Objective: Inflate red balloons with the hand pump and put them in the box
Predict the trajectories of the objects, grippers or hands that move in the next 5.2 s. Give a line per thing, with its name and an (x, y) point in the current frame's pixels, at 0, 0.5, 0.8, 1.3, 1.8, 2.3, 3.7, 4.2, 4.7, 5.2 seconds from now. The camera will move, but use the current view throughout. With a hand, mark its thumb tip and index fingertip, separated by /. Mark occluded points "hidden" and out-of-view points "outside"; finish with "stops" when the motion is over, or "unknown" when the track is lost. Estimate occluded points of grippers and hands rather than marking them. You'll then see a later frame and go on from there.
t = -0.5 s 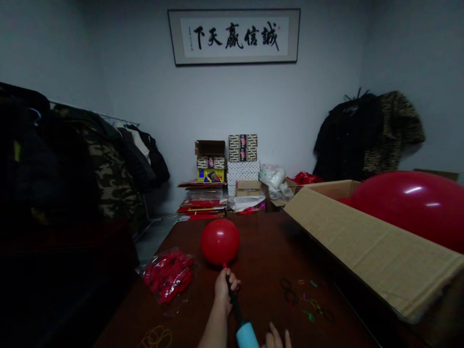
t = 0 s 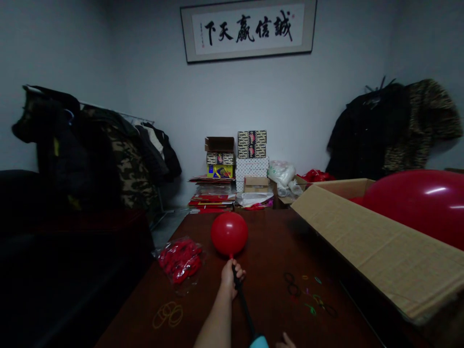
small red balloon: (229, 233) (229, 232) (225, 233) (223, 235) (231, 242) (243, 244) (223, 241) (229, 239) (224, 243) (229, 238)
blue and black hand pump: (257, 339) (242, 294) (245, 297) outside outside (263, 326) (249, 313) (253, 318) outside (249, 314)
left hand: (233, 257)/(233, 265) (233, 254)/(234, 264) (232, 254)/(232, 263) (232, 257)/(232, 265) (245, 268)/(245, 275) (242, 269)/(244, 278) (234, 268)/(235, 277) (238, 266)/(239, 277) stops

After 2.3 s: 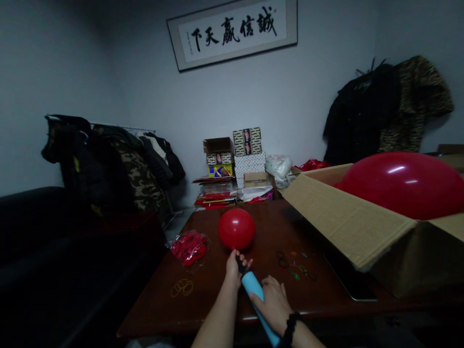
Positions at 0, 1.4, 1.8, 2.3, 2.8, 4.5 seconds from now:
small red balloon: (236, 229) (221, 229) (226, 227) (222, 230) (226, 226) (227, 226)
blue and black hand pump: (252, 286) (243, 280) (247, 284) (254, 310) (244, 281) (250, 294)
right hand: (254, 293)/(260, 285) (242, 284)/(250, 282) (246, 298)/(254, 289) unknown

